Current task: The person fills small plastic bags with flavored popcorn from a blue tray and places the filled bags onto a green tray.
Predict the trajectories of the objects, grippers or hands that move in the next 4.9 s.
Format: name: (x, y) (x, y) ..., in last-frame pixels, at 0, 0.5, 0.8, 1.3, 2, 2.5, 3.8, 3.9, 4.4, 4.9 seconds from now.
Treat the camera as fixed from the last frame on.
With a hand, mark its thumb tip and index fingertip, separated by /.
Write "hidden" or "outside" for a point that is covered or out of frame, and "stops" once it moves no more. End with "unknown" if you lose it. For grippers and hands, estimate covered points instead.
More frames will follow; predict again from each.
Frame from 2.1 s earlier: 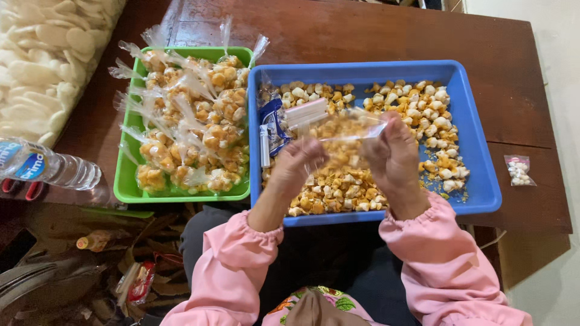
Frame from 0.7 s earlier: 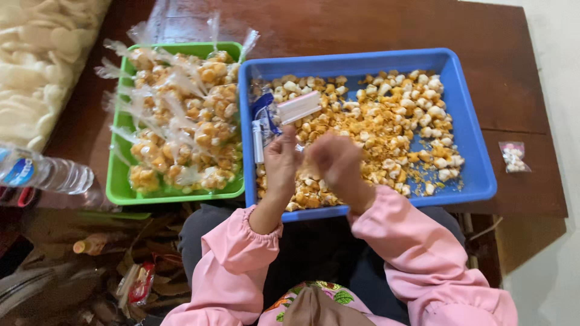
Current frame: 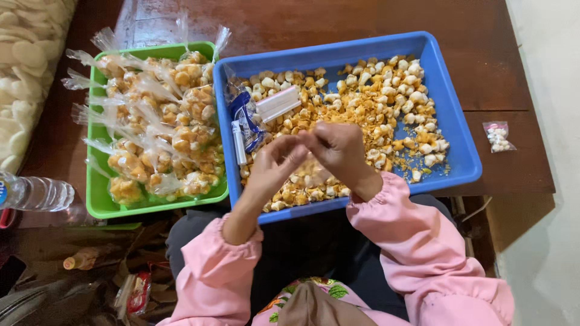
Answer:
clear plastic bag: (310, 168) (305, 135) (305, 131) (343, 129) (327, 112) (290, 98) (317, 101) (319, 96) (314, 97) (306, 105)
left hand: (304, 148)/(304, 154) (284, 131)/(290, 154) (294, 141)/(287, 147) (310, 142)/(330, 142) (296, 123)/(311, 115) (280, 126)/(287, 100) (332, 146)/(318, 112) (335, 145)/(319, 112) (329, 135)/(311, 109) (303, 139)/(297, 111)
right hand: (298, 136)/(316, 153) (281, 153)/(288, 142) (311, 141)/(301, 143) (363, 109)/(359, 97) (368, 84)/(368, 79) (328, 128)/(328, 116) (384, 90)/(398, 72) (377, 78)/(390, 61) (343, 106)/(344, 98) (329, 133)/(316, 120)

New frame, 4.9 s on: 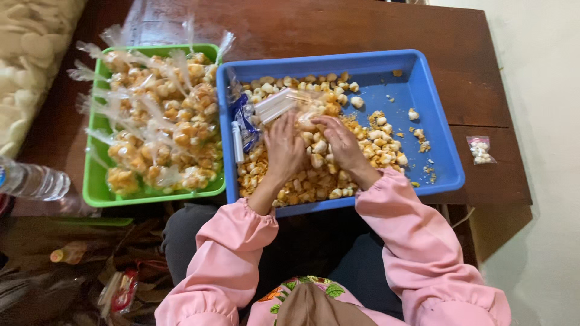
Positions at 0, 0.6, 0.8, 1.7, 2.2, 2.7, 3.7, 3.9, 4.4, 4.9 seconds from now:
clear plastic bag: (304, 109) (290, 119) (298, 123) (296, 128) (296, 125) (297, 121) (294, 122) (291, 121) (276, 113) (295, 122)
left hand: (299, 141)/(295, 114) (275, 131)/(282, 117) (290, 136)/(295, 117) (289, 138)/(297, 112) (289, 137)/(290, 108) (289, 135)/(292, 109) (293, 136)/(298, 108) (286, 132)/(288, 103) (273, 127)/(273, 97) (291, 138)/(296, 110)
right hand: (324, 136)/(312, 123) (332, 120)/(320, 110) (316, 136)/(302, 121) (301, 136)/(294, 112) (304, 119)/(303, 116) (305, 128)/(311, 111) (296, 129)/(298, 113) (305, 111)/(301, 109) (301, 111)/(306, 98) (296, 134)/(301, 128)

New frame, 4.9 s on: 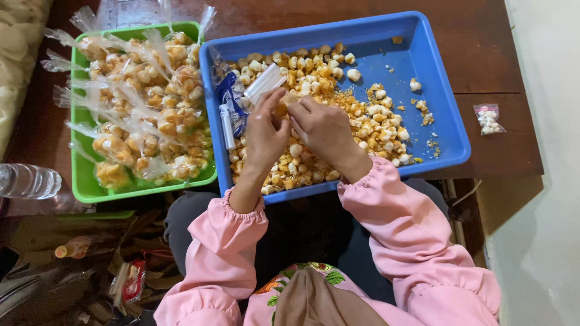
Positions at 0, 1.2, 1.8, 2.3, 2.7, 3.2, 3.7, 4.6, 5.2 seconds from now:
clear plastic bag: (286, 104) (280, 109) (288, 122) (290, 112) (280, 106) (293, 113) (297, 141) (304, 145) (312, 149)
left hand: (283, 122)/(286, 90) (274, 116)/(266, 80) (279, 118)/(280, 75) (273, 110)/(283, 102) (269, 110)/(277, 89) (286, 117)/(293, 87) (288, 112)/(282, 78) (311, 134)/(321, 146) (307, 142)/(304, 144)
right hand: (288, 116)/(293, 111) (339, 82)/(339, 69) (288, 118)/(289, 112) (327, 120)/(327, 107) (325, 116)/(325, 103) (298, 111)/(292, 90) (293, 117)/(297, 102) (336, 82)/(339, 83) (315, 138)/(326, 138)

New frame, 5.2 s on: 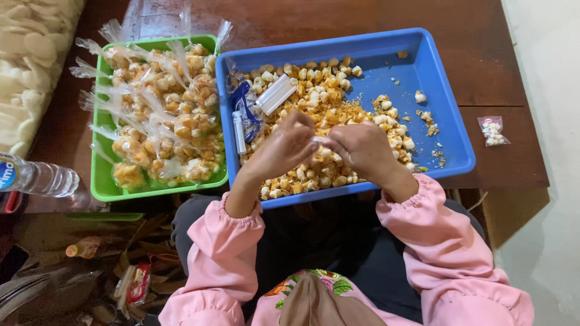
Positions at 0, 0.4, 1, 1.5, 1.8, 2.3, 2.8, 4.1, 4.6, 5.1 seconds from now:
clear plastic bag: (321, 152) (333, 97) (322, 151) (309, 135) (307, 135) (308, 135) (312, 142) (237, 97) (162, 136) hidden
folded stack of plastic bags: (275, 94) (275, 94) (275, 94) (275, 94) (275, 94) (275, 94) (275, 94) (275, 94) (275, 94) (265, 103)
left hand: (315, 146)/(313, 147) (313, 119)/(312, 118) (321, 131)/(323, 120) (308, 113)/(315, 106) (317, 113)/(316, 107) (312, 111)/(316, 115) (312, 126)/(307, 120) (236, 97)/(208, 78) (169, 93)/(164, 83) (208, 91)/(211, 82)
right hand: (324, 142)/(334, 143) (311, 135)/(313, 155) (326, 116)/(327, 139) (310, 124)/(310, 121) (313, 122)/(312, 120) (314, 125)/(311, 116) (314, 138)/(322, 140) (256, 118)/(254, 88) (200, 126)/(197, 116) (273, 94)/(276, 98)

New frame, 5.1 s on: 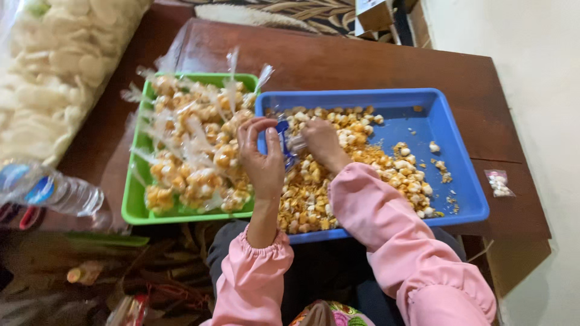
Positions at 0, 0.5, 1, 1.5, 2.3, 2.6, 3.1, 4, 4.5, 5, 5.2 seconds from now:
clear plastic bag: hidden hidden hidden hidden (308, 139) (340, 134) (356, 148) (342, 145) (330, 180) (329, 184) (347, 192)
folded stack of plastic bags: (297, 142) (309, 143) (304, 138) (297, 144) (314, 149) (315, 143) stops
left hand: (271, 131)/(276, 124) (303, 135)/(308, 132) (299, 135)/(305, 133) (295, 135)/(300, 133) (316, 144)/(308, 133) (316, 139)/(316, 138) (359, 178)/(367, 186) (343, 159)/(347, 158) (316, 143)/(325, 175) (311, 155)/(324, 181) (337, 166)/(342, 177)
right hand: (303, 134)/(305, 138) (306, 135)/(305, 135) (294, 138)/(294, 139) (294, 138)/(296, 138) (306, 123)/(309, 128) (365, 111)/(360, 127) (376, 135)/(370, 143) (381, 140)/(379, 117) (344, 160)/(343, 165) (335, 154)/(347, 171) (344, 151)/(359, 176)

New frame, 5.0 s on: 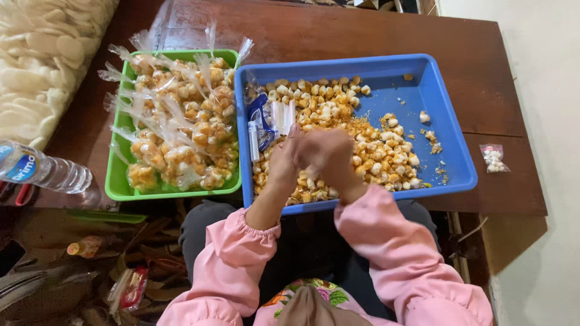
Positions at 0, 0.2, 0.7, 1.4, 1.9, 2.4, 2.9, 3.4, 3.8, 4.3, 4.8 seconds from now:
clear plastic bag: (304, 158) (319, 166) (300, 156) (269, 135) (260, 123) (268, 141) (312, 140) (318, 143) (296, 134) (310, 147) (335, 149)
left hand: (286, 130)/(301, 157) (306, 139)/(314, 151) (296, 127)/(290, 142) (242, 118)/(253, 114) (252, 124)/(254, 120) (294, 146)/(305, 131) (313, 149)/(321, 126) (311, 149)/(322, 124) (286, 143)/(296, 116) (308, 154)/(319, 129) (325, 155)/(338, 131)
right hand: (308, 128)/(320, 145) (315, 124)/(332, 149) (296, 139)/(301, 133) (305, 148)/(301, 129) (304, 155)/(299, 149) (338, 139)/(336, 133) (315, 149)/(313, 134) (323, 141)/(315, 132) (311, 167)/(309, 161) (312, 156)/(317, 153) (377, 149)/(389, 144)

